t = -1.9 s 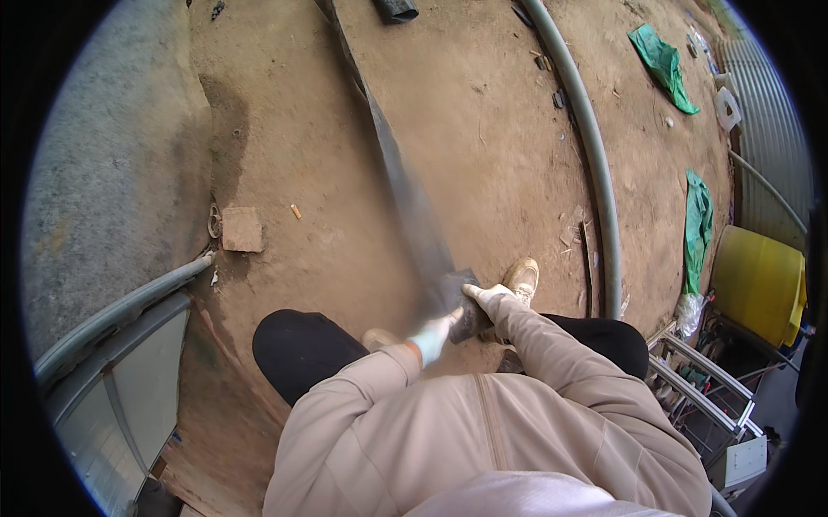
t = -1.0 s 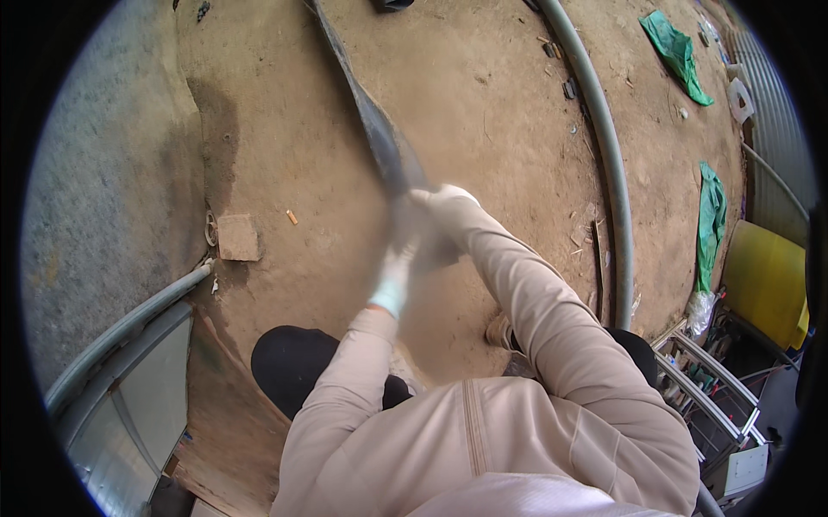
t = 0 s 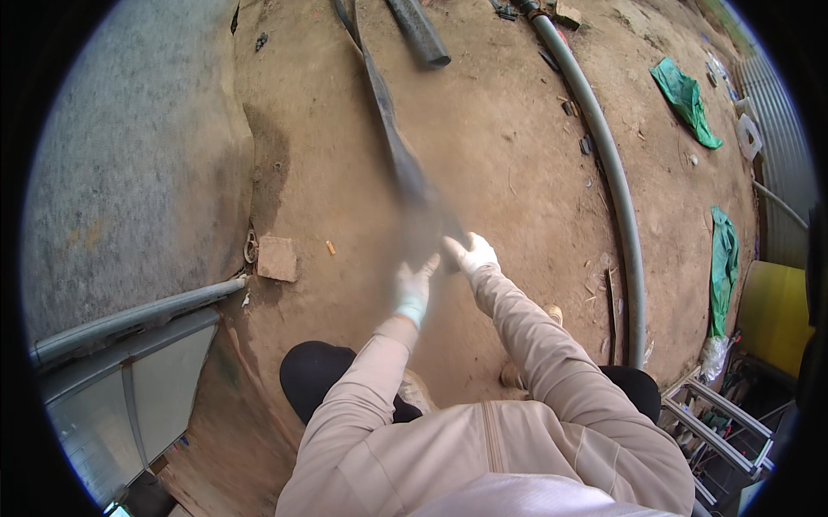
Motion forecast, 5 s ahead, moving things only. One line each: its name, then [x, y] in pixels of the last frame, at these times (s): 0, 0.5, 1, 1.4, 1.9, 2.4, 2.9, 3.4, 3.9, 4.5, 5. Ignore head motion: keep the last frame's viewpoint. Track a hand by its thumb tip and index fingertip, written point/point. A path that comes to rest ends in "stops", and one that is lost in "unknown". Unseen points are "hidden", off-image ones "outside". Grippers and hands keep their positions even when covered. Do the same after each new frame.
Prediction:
long black lay-flat hose: [427, 235] [472, 363] [463, 361] [453, 325] [448, 277] [432, 228] [431, 217] [446, 312] [421, 295] [418, 257] [448, 278]
left hand: [437, 255]/[404, 256] [466, 354]/[456, 364] [466, 373]/[440, 369] [440, 295]/[450, 305] [460, 308]/[418, 298] [412, 203]/[409, 223] [428, 233]/[417, 225] [457, 333]/[419, 341] [406, 266]/[413, 271] [411, 251]/[387, 265] [441, 270]/[417, 285]
right hand: [441, 240]/[461, 233] [477, 341]/[493, 349] [462, 335]/[477, 330] [458, 362]/[475, 322] [445, 251]/[453, 252] [440, 242]/[456, 226] [447, 238]/[456, 216] [465, 324]/[481, 321] [428, 257]/[435, 275] [415, 298]/[442, 263] [455, 275]/[464, 264]

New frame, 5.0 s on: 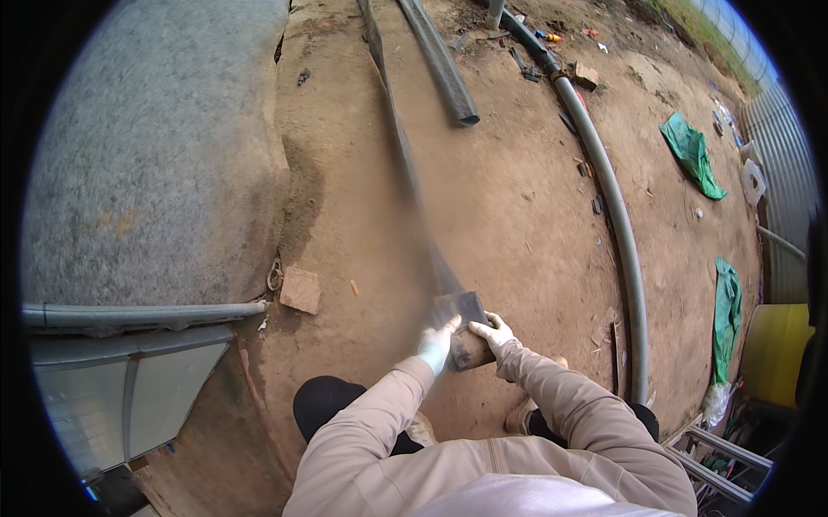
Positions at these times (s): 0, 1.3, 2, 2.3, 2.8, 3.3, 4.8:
long black lay-flat hose: [463, 326] [471, 364] [458, 343] [479, 361] [481, 348] [471, 283] [494, 370]
left hand: [459, 317]/[433, 330] [450, 225]/[433, 229] [424, 306]/[418, 309] [491, 375]/[449, 371] [479, 328]/[467, 333] [470, 297]/[443, 284] [501, 386]/[463, 380]
right hand: [471, 322]/[479, 314] [481, 375]/[494, 359] [477, 347]/[490, 334] [490, 362]/[497, 349] [497, 362]/[501, 333] [477, 263]/[487, 269] [479, 329]/[482, 342]

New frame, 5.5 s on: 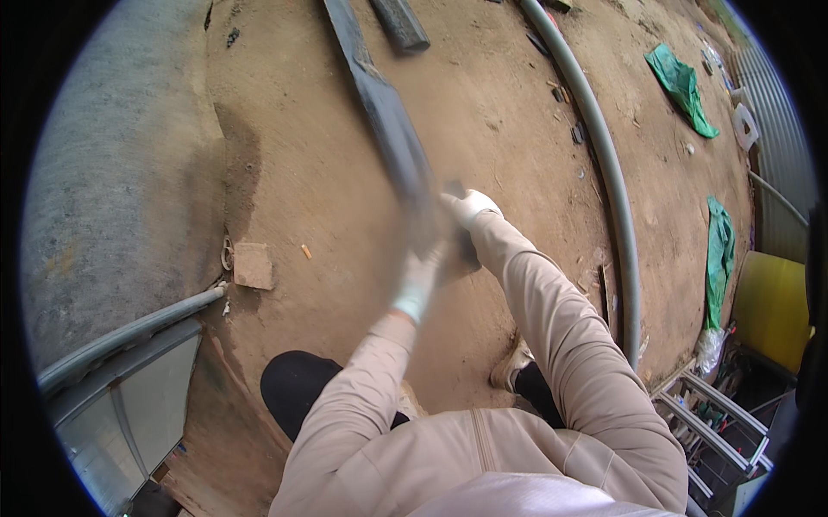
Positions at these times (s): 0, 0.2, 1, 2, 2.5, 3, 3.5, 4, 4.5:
long black lay-flat hose: [437, 233] [438, 227] [418, 213] [446, 295] [414, 230] [393, 185] [410, 256] [424, 286] [398, 205]
left hand: [443, 240]/[408, 240] [451, 243]/[411, 236] [426, 239]/[406, 227] [441, 302]/[401, 295] [380, 226]/[377, 231] [379, 190]/[367, 194] [406, 271]/[386, 282] [397, 252]/[415, 262] [392, 222]/[370, 212]
right hand: [440, 203]/[459, 201] [443, 201]/[454, 192] [433, 222]/[446, 205] [452, 261]/[449, 268] [418, 202]/[430, 208] [403, 192]/[418, 172] [433, 271]/[442, 263] [437, 252]/[434, 268] [407, 184]/[427, 172]

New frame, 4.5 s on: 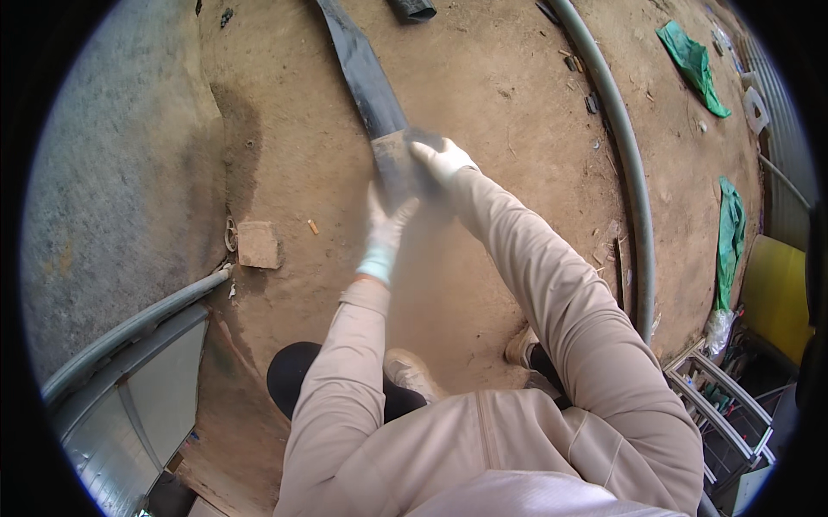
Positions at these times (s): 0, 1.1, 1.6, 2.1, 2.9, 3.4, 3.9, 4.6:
long black lay-flat hose: [409, 174] [454, 299] [423, 217] [406, 185] [458, 305] [410, 209] [398, 198] [380, 157]
left hand: [403, 192]/[379, 183] [443, 291]/[447, 297] [372, 187]/[399, 187] [411, 201]/[378, 200] [455, 313]/[432, 325] [401, 244]/[377, 240] [361, 167]/[371, 181] [374, 177]/[353, 190]
right hand: [418, 152]/[438, 140] [463, 285]/[480, 286] [432, 215]/[448, 189] [422, 224]/[432, 180] [474, 327]/[491, 306] [420, 180]/[407, 168] [402, 188]/[416, 162] [401, 170]/[417, 158]

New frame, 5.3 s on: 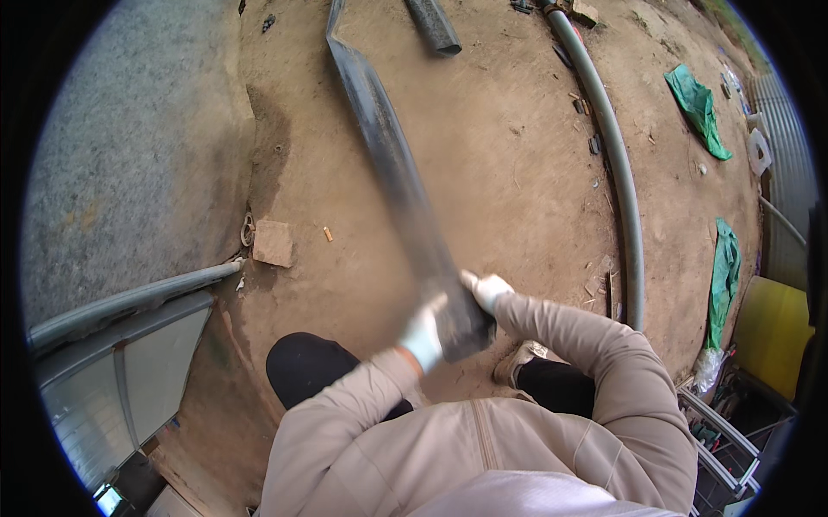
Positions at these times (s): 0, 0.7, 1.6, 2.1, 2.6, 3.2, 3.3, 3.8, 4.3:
long black lay-flat hose: [455, 313] [407, 197] [429, 278] [426, 249] [419, 227] [457, 291] [460, 280] [455, 226] [447, 184]
left hand: [438, 288]/[452, 289] [371, 173]/[384, 186] [426, 304]/[416, 297] [397, 200]/[417, 211] [379, 201]/[388, 206] [423, 309]/[421, 295] [429, 295]/[427, 287] [421, 192]/[441, 197] [442, 196]/[421, 182]
right hand: [461, 270]/[469, 282] [422, 176]/[432, 172] [458, 295]/[466, 289] [451, 212]/[447, 229] [440, 216]/[446, 216] [484, 276]/[488, 289] [482, 264]/[489, 279] [469, 243]/[485, 221] [463, 164]/[475, 157]

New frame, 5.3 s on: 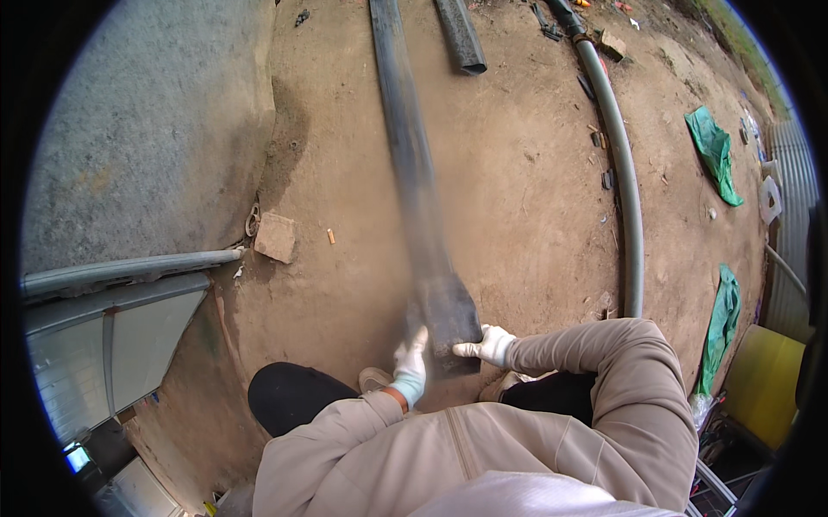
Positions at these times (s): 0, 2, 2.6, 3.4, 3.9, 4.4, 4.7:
long black lay-flat hose: [442, 323] [454, 313] [424, 208] [446, 315] [423, 242] [423, 200] [442, 297]
left hand: [421, 323]/[411, 326] [452, 345]/[419, 338] [390, 221]/[395, 218] [435, 331]/[431, 331] [362, 214]/[389, 224] [407, 229]/[385, 227] [427, 317]/[409, 317]
right hand: [454, 345]/[464, 332] [463, 331]/[469, 322] [466, 216]/[457, 209] [462, 327]/[478, 317] [474, 202]/[457, 203] [439, 246]/[451, 217] [460, 332]/[470, 312]

